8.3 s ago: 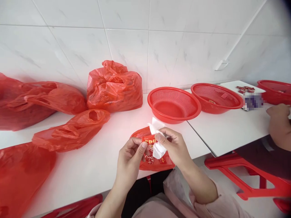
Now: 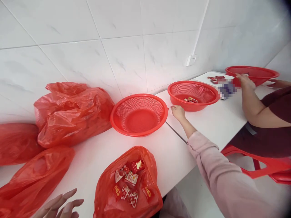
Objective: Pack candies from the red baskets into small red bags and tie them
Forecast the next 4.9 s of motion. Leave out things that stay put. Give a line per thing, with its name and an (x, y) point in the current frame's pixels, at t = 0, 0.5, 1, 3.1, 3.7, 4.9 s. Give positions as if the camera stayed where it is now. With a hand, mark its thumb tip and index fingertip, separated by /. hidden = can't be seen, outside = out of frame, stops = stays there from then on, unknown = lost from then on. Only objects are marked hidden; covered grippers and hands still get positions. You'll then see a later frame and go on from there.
white tissue: hidden hidden (93, 177) outside (162, 140) hidden
small red bag of candies: (128, 183) (128, 183) (128, 183) (128, 183) (128, 183) (98, 210)
right hand: (173, 108)/(171, 109) (164, 110)/(162, 115) (58, 164)/(63, 163) outside (161, 139)/(159, 137) (149, 146)/(146, 141)

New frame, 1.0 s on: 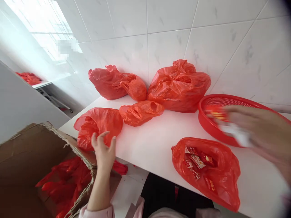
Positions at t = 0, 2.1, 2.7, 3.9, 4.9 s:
white tissue: (236, 133) (149, 133) (270, 162) hidden (265, 161)
small red bag of candies: (207, 170) (207, 170) (207, 170) (227, 156) (227, 169)
large open red plastic bag: (98, 125) (109, 121) (121, 125) stops
right hand: (210, 110)/(204, 111) (143, 124)/(145, 117) (275, 160)/(260, 155) outside (243, 130)/(231, 113)

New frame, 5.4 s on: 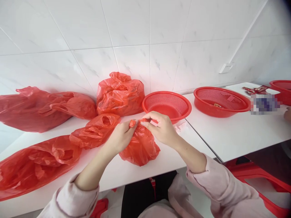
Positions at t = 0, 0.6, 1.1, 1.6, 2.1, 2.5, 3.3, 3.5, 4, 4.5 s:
small red bag of candies: (140, 145) (137, 148) (141, 148) (142, 153) (144, 154) (144, 155) (143, 154) (143, 154) (143, 149) (139, 146)
left hand: (139, 122)/(137, 134) (128, 139)/(135, 136) (124, 151)/(130, 144) (133, 148)/(136, 143) (135, 153)/(136, 149) (137, 155)/(138, 151) (131, 154)/(140, 151) (144, 142)/(146, 137) (138, 136)/(142, 145) (139, 144)/(141, 143)
right hand: (143, 121)/(143, 123) (141, 125)/(134, 123) (154, 127)/(153, 133) (148, 131)/(146, 134) (150, 135)/(150, 138) (150, 137)/(150, 140) (146, 127)/(146, 131) (136, 132)/(129, 130) (143, 127)/(142, 118) (148, 145)/(144, 139)

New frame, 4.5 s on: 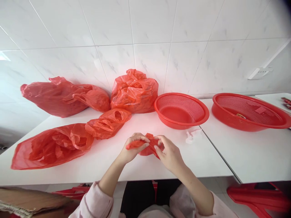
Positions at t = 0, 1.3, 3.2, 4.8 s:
small red bag of candies: (148, 145) (145, 160) hidden hidden
red plastic basket: (181, 111) (181, 111) (181, 111) (251, 89)
left hand: (149, 144)/(150, 143) (143, 146)/(143, 146) unknown
right hand: (157, 146)/(154, 140) (148, 146)/(145, 147) (157, 157)/(153, 155) unknown

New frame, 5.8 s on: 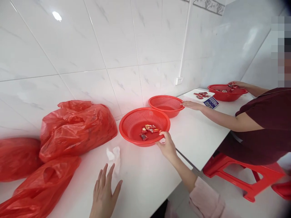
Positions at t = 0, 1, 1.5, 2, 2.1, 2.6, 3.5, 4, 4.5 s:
small empty red bag: hidden hidden hidden hidden hidden (65, 198) (173, 149) (137, 187) (135, 179)
flat red plastic bag with handles: (43, 187) (43, 187) (43, 187) (46, 196) (49, 196) (59, 196) (35, 212) stops
left hand: (118, 181)/(113, 166) (125, 147)/(123, 141) outside outside outside outside/(34, 208) (75, 196)/(67, 180) (119, 191)/(111, 179) (122, 205)/(120, 185)
right hand: (157, 141)/(160, 135) (161, 145)/(164, 135) (129, 161)/(127, 156) (43, 208)/outside (37, 207)/(38, 206) (70, 182)/(72, 175) (179, 150)/(180, 137) (140, 190)/(138, 173) (145, 175)/(141, 170)

